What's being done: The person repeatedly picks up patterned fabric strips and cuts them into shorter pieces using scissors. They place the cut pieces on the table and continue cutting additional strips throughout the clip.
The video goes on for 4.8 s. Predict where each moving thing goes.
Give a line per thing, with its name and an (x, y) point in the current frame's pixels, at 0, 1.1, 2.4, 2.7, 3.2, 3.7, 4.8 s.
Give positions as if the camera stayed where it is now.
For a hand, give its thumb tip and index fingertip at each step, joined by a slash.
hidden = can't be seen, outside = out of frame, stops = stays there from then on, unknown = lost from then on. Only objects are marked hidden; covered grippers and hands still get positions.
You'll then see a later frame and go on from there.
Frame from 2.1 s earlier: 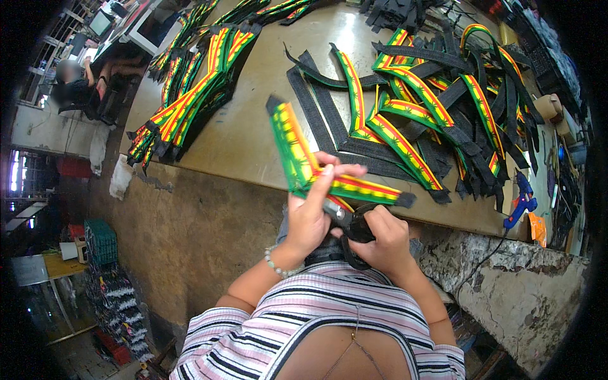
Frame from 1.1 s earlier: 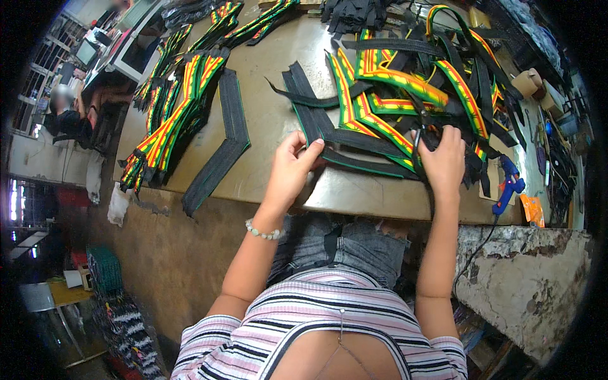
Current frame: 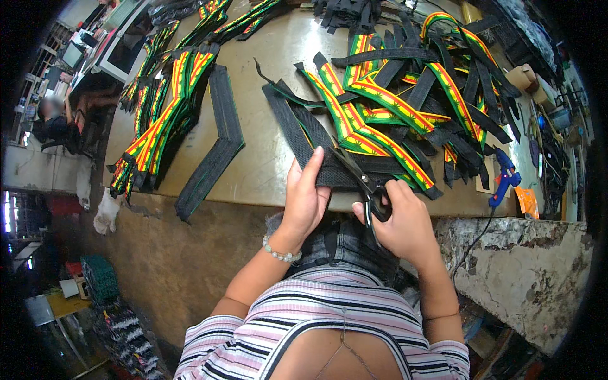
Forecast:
black-handled scissors: (369, 188) (357, 201) (406, 216) (394, 190) (377, 195) (375, 190) (348, 192)
pair of black-backed fabric strips: (323, 165) (325, 170) (245, 145) stops
pair of patterned fabric strips: (352, 135) (352, 135) (347, 138) (336, 146) (325, 166) (315, 159) (312, 157)
left hand: (313, 149)/(323, 140) (302, 162)/(337, 142) (350, 145)/(335, 139) (335, 138)/(339, 122) (327, 161)/(322, 135) (310, 154)/(321, 132) (287, 155)/(323, 130)
right hand: (357, 211)/(389, 205) (346, 221)/(379, 215) (378, 232)/(402, 215) (380, 205)/(404, 199) (366, 212)/(396, 211) (359, 209)/(387, 198) (341, 213)/(372, 205)

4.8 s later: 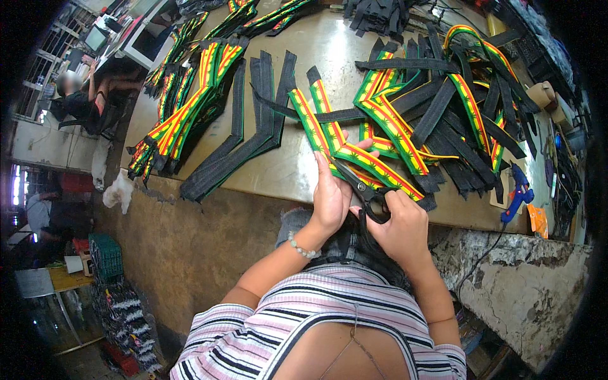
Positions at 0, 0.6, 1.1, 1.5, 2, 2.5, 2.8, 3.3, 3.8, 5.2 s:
black-handled scissors: (366, 193) (375, 198) (399, 222) (433, 214) (447, 226) (403, 150) (333, 86) (472, 122) (418, 201) (379, 205)
pair of patterned fabric strips: (334, 155) (341, 161) (210, 93) (252, 136) hidden hidden hidden hidden hidden hidden
V-shaped patterned fabric strip: (369, 141) (369, 141) (369, 141) (369, 141) (371, 81) (329, 148) (328, 135) (371, 134) (364, 149) (339, 169)
pair of patterned fabric strips: hidden hidden (367, 99) (367, 99) (373, 67) (327, 114) (347, 95) (416, 119) (375, 143) (375, 143)
left hand: (311, 151)/(347, 130) (319, 150)/(359, 131) (234, 124)/(212, 119) (346, 131)/(327, 126) (363, 90)/(362, 87) (328, 157)/(307, 150) (331, 142)/(311, 127) (362, 137)/(357, 136) (377, 136)/(373, 141) (321, 155)/(370, 145)
right hand: (357, 213)/(388, 208) (364, 221)/(395, 211) (386, 239)/(409, 230) (407, 236)/(424, 217) (427, 237)/(440, 221) (384, 164)/(410, 152) (346, 114)/(358, 92) (456, 127)/(471, 120) (399, 221)/(430, 204) (360, 230)/(398, 220)

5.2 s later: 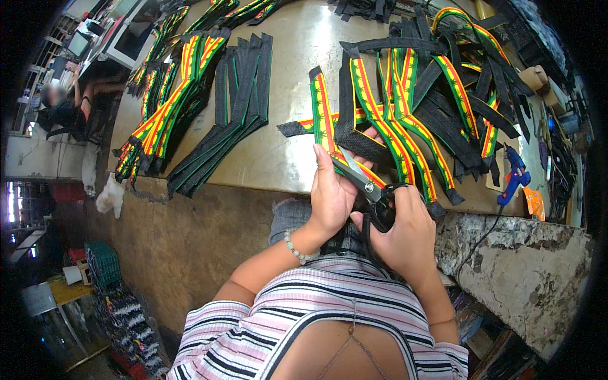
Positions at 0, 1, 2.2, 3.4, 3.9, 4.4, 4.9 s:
black-handled scissors: (372, 192) (399, 182) (467, 170) (396, 180) (387, 196) (375, 196) (393, 192)
V-shaped patterned fabric strip: (330, 157) (204, 137) (233, 121) (242, 122) (242, 122) (242, 122) hidden
pair of patterned fabric strips: (361, 123) (361, 123) (361, 123) (350, 151) (345, 147) (351, 155) (203, 91)
left hand: (310, 143)/(360, 130) (206, 118)/(213, 82) (266, 113)/(228, 95) (349, 142)/(360, 117) (323, 129)/(355, 111) (356, 141)/(377, 126) (232, 107)/(209, 86)
right hand: (355, 219)/(394, 206) (383, 192)/(409, 193) (469, 172)/(447, 181) (381, 200)/(410, 196) (367, 221)/(403, 209) (359, 213)/(391, 207) (386, 205)/(405, 196)

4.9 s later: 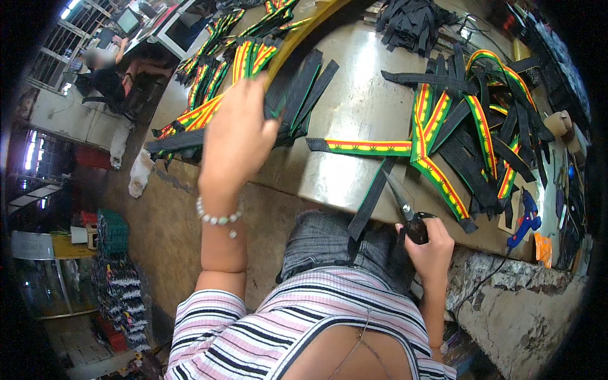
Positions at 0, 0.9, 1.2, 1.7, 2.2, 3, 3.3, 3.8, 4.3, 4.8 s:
black-handled scissors: (410, 218) (436, 158) (444, 134) stops
bundle of patterned fabric strips: (285, 114) (298, 130) (245, 116) (264, 128) (251, 123) (295, 188) (290, 194) outside (327, 15) (327, 15)
left hand: (280, 115)/(262, 92) (294, 156)/(287, 138) (246, 136)/(293, 112) (254, 130)/(287, 124) (260, 126)/(279, 131) (298, 228)/(310, 210) (280, 227)/(293, 203) (271, 154)/(271, 144) (274, 141)/(276, 135) (420, 125)/(409, 97)
right hand: (402, 230)/(421, 224) (390, 149)/(394, 92) (305, 148)/(278, 90) (304, 163)/(276, 148) (322, 208)/(315, 203) (309, 207)/(296, 159) (298, 210)/(291, 173) outside outside/(369, 7) (446, 154)/(458, 138)

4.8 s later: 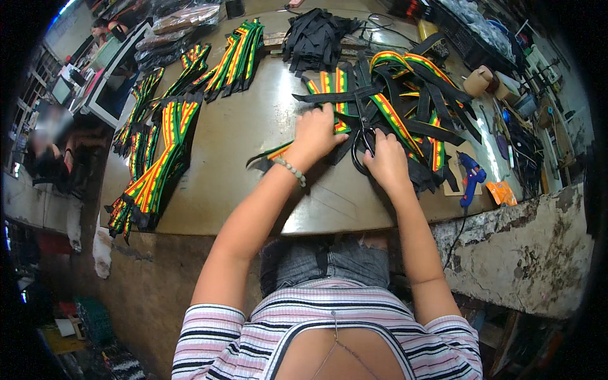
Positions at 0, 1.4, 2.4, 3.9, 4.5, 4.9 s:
black-handled scissors: (363, 141) (369, 138) (326, 210) (309, 213) (313, 215) (315, 213)
V-shaped patterned fabric strip: hidden (239, 179) (268, 197) (272, 195) (269, 199) (275, 198)
V-shaped black-backed fabric strip: hidden (259, 171) (282, 178) (286, 181) stops
left hand: (341, 136)/(324, 115) (248, 176)/(214, 145) (268, 178)/(268, 166) (247, 183)/(284, 155) (242, 187)/(276, 157) (251, 185)/(291, 161)
right hand: (373, 153)/(380, 135) (361, 140)/(377, 117) (319, 230)/(344, 200) (305, 238)/(324, 203) (310, 239)/(322, 205) (312, 237)/(325, 206)

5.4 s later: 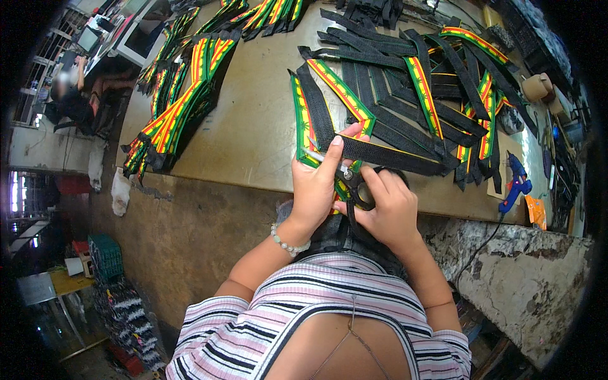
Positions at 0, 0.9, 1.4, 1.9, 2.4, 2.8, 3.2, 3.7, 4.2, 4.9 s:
black-handled scissors: (351, 182) (439, 140) (416, 129) (417, 194) (381, 192) (373, 189) (361, 183) (362, 173) (407, 189) (367, 145)
V-shaped patterned fabric strip: (306, 156) (181, 148) (217, 130) (252, 115) stops
V-shaped black-backed fabric strip: (328, 142) (369, 131) (317, 120) (265, 110) (267, 119) stops
V-shaped patterned fabric strip: (367, 121) (367, 121) (367, 121) (367, 121) (319, 122) (334, 133) (331, 144) (336, 144) (184, 106) (169, 173)
left hand: (334, 135)/(345, 121) (191, 140)/(213, 125) (317, 122)/(309, 94) (315, 124)/(285, 97) (303, 112)/(303, 121) (317, 130)/(321, 141) (315, 138)/(324, 141) (318, 144)/(335, 142) (186, 129)/(191, 124) (171, 172)/(150, 141)
right hand: (339, 206)/(361, 171) (411, 126)/(424, 122) (408, 123)/(390, 106) (407, 186)/(392, 165) (355, 211)/(372, 179) (354, 205)/(381, 176) (343, 204)/(371, 175) (352, 197)/(380, 167) (387, 190)/(400, 174) (377, 160)/(383, 132)

